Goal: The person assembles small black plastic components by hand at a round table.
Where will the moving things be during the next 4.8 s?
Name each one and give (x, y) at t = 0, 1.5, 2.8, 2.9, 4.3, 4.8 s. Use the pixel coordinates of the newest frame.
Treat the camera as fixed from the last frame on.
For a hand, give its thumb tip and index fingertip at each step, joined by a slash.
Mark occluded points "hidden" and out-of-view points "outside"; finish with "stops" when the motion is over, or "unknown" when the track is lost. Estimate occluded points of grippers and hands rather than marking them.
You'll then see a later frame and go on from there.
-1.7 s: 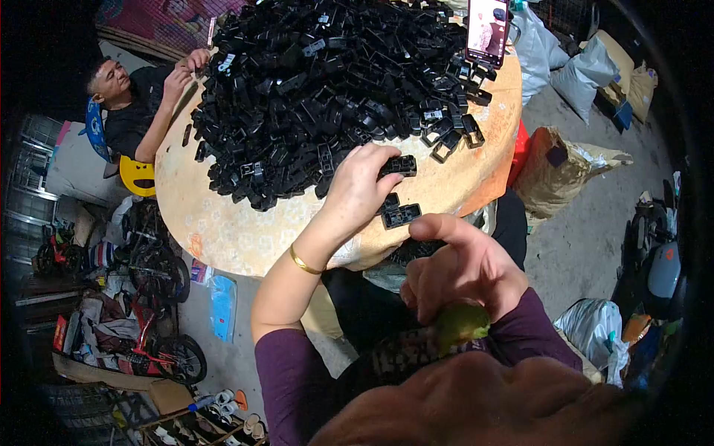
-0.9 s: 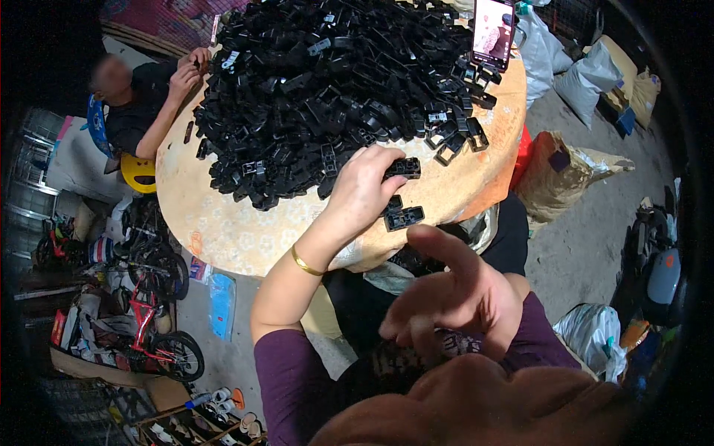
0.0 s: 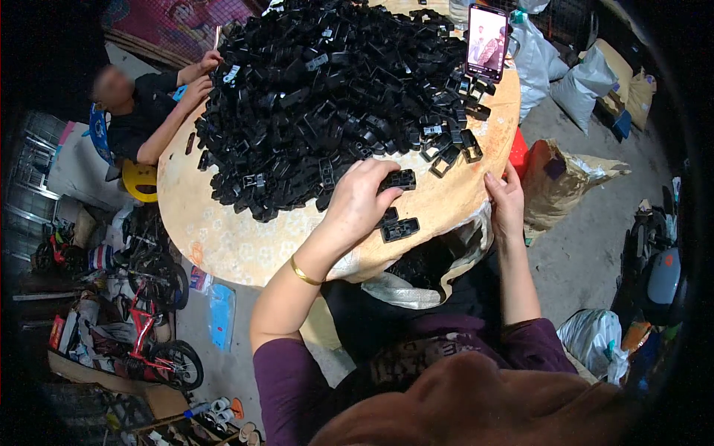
black plastic buckle: (397, 181) (398, 173) (408, 168) (407, 167) hidden hidden
black plastic buckle: (387, 216) (387, 216) (387, 216) (387, 216) (369, 221) hidden
left hand: (398, 191)/(395, 168) (402, 181)/(406, 157) (399, 182)/(406, 155) (402, 182)/(406, 155) (379, 248)/(392, 217) (394, 236)/(395, 218)
right hand: (486, 175)/(494, 155) (414, 184)/(410, 160) (426, 165)/(425, 158) (426, 166)/(425, 158) (412, 302)/(396, 279) (448, 230)/(450, 217)

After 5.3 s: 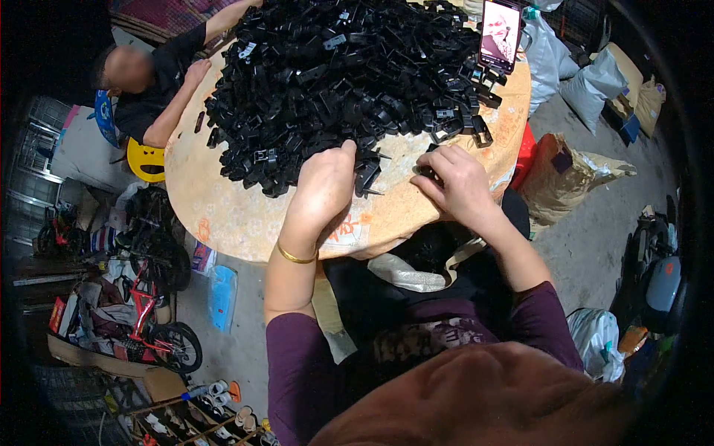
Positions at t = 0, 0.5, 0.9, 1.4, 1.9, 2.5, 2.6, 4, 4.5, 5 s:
black plastic buckle lever: hidden (387, 139) (392, 143) (402, 145) (407, 152) (412, 161) (421, 167) hidden hidden hidden
black plastic buckle frame: (427, 169) (424, 163) (424, 158) (418, 151) (414, 154) (420, 163) (427, 167) hidden hidden hidden
left hand: (347, 174)/(345, 157) (383, 137)/(387, 124) (400, 153)/(404, 135) (406, 159)/(409, 134) (409, 167)/(410, 140) (410, 175)/(415, 139) (414, 179)/(420, 140) (398, 151)/(402, 132) (402, 159)/(398, 130) (405, 167)/(400, 128)
right hand: (421, 176)/(428, 162) (430, 173)/(426, 154) (442, 158)/(428, 144) (432, 152)/(423, 137) (426, 152)/(420, 146) (423, 173)/(421, 152) (429, 176)/(428, 156) (412, 153)/(418, 134) (420, 161)/(417, 143) (418, 164)/(417, 140)

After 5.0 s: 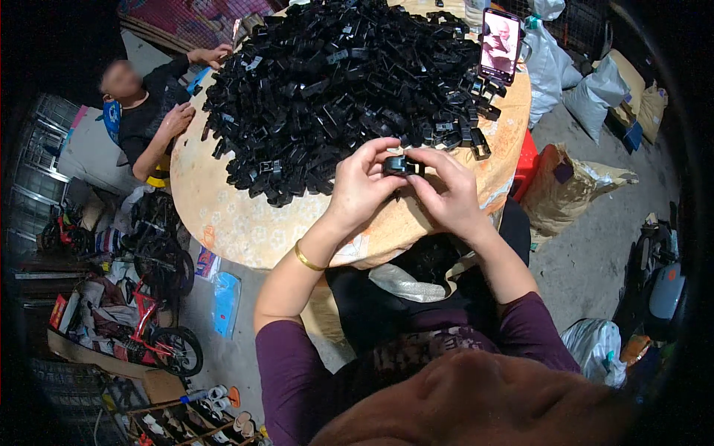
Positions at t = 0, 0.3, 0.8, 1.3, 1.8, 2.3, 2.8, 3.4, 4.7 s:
black plastic buckle: (399, 166) (399, 170) (411, 176) hidden hidden hidden hidden hidden hidden
black plastic buckle lever: hidden hidden hidden (366, 174) (388, 157) (399, 160) (396, 162) hidden hidden
black plastic buckle frame: hidden hidden hidden (446, 147) (437, 149) (429, 150) (405, 164) (434, 246) hidden
black plastic buckle: hidden hidden hidden hidden hidden hidden hidden (362, 159) (403, 161)
left hand: (403, 180)/(399, 141) (403, 178)/(401, 142) (409, 188)/(415, 145) (372, 183)/(370, 164) (393, 172)/(396, 154) (400, 168)/(403, 147) (403, 172)/(401, 138) (364, 167)/(362, 151) (408, 176)/(398, 154)
right hand: (415, 177)/(414, 153) (413, 184)/(409, 162) (424, 187)/(419, 158) (435, 245)/(430, 228) (444, 159)/(438, 148) (426, 163)/(429, 131) (412, 177)/(418, 156) (445, 250)/(445, 230) (415, 180)/(417, 152)

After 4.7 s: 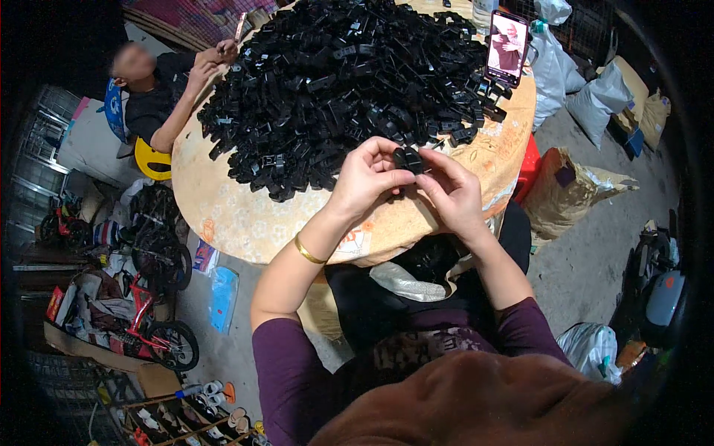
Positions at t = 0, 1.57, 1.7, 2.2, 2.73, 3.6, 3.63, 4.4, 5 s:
black plastic buckle: (407, 159) (434, 196) stops
black plastic buckle frame: hidden (438, 168) (435, 172) (443, 163) (446, 143) (452, 139) (452, 139) (427, 147) (415, 144)
left hand: (412, 174)/(403, 152) (377, 150)/(384, 127) (370, 149)/(379, 125) (392, 148)/(392, 129) (396, 158)/(394, 134) (415, 140)/(420, 129) (415, 139)/(420, 128) (417, 154)/(418, 135) (423, 157)/(422, 133)
right hand: (419, 178)/(421, 150) (440, 177)/(437, 158) (434, 181)/(431, 163) (445, 162)/(438, 143) (444, 151)/(446, 130) (453, 150)/(458, 127) (453, 150)/(458, 128) (431, 161)/(435, 136) (428, 165)/(427, 144)

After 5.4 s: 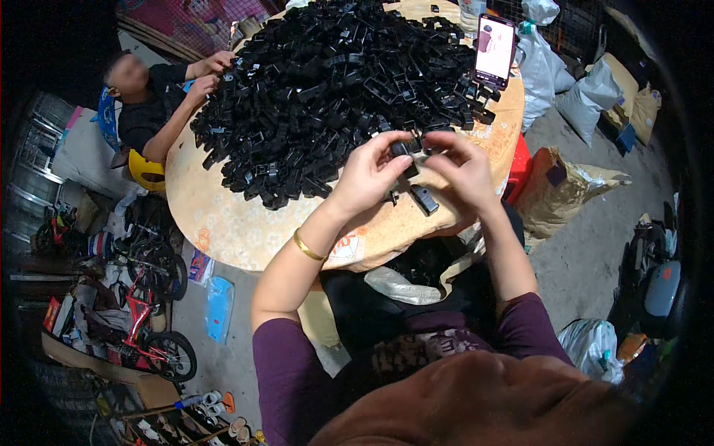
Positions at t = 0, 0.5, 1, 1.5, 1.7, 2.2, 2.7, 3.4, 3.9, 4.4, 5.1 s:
black plastic buckle lever: (408, 169) (411, 196) stops
black plastic buckle lever: hidden hidden hidden (397, 143) (397, 143) (404, 150) (406, 142) (391, 148) (403, 172) (403, 170) (410, 171)
black plastic buckle frame: hidden (434, 139) (441, 131) (416, 144) (427, 141) (420, 153) (418, 143) hidden hidden hidden hidden
left hand: (408, 159)/(410, 136) (404, 166)/(407, 146) (408, 160)/(421, 144) (388, 130)/(402, 122) (389, 131)/(405, 123) (398, 141)/(408, 129) (408, 157)/(411, 134) (399, 152)/(397, 134) (405, 179)/(400, 166) (403, 175)/(399, 165) (409, 176)/(406, 165)
right hand: (425, 160)/(426, 138) (430, 146)/(429, 127) (439, 138)/(439, 122) (421, 160)/(425, 145) (428, 156)/(436, 142) (419, 163)/(418, 142) (418, 156)/(420, 138) (415, 165)/(416, 146) (465, 129)/(468, 112) (438, 185)/(423, 177) (441, 266)/(379, 318)

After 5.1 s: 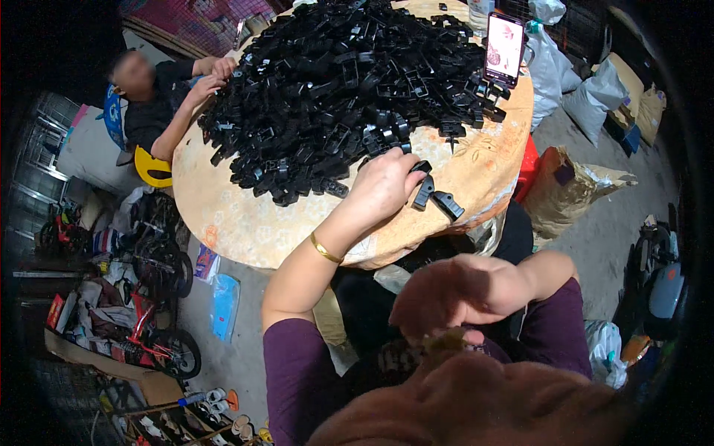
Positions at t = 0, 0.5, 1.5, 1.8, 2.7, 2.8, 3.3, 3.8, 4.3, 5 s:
black plastic buckle lever: (421, 168) (421, 170) (422, 174) (421, 173) (409, 186) stops
black plastic buckle frame: hidden hidden hidden hidden (469, 129) (456, 158) (429, 115) (421, 128) (408, 122) (403, 136)
black plastic buckle lever: hidden hidden hidden hidden hidden hidden (380, 135) (396, 134) (387, 128) (391, 137)
left hand: (420, 174)/(417, 163) (421, 184)/(419, 175) (421, 183)/(420, 166) (421, 183)/(421, 164) (404, 176)/(402, 169) (396, 161)/(393, 156) (385, 139)/(383, 129) (403, 142)/(402, 123) (395, 134)/(395, 115) (404, 146)/(396, 117)
right hand: (457, 263)/(392, 316) (409, 301)/(388, 284) (514, 91)/(523, 78) (505, 88)/(515, 77) (483, 146)/(471, 125) (468, 166)/(453, 146) (431, 121)/(431, 106) (407, 147)/(407, 128) (405, 141)/(410, 104) (410, 149)/(408, 126)

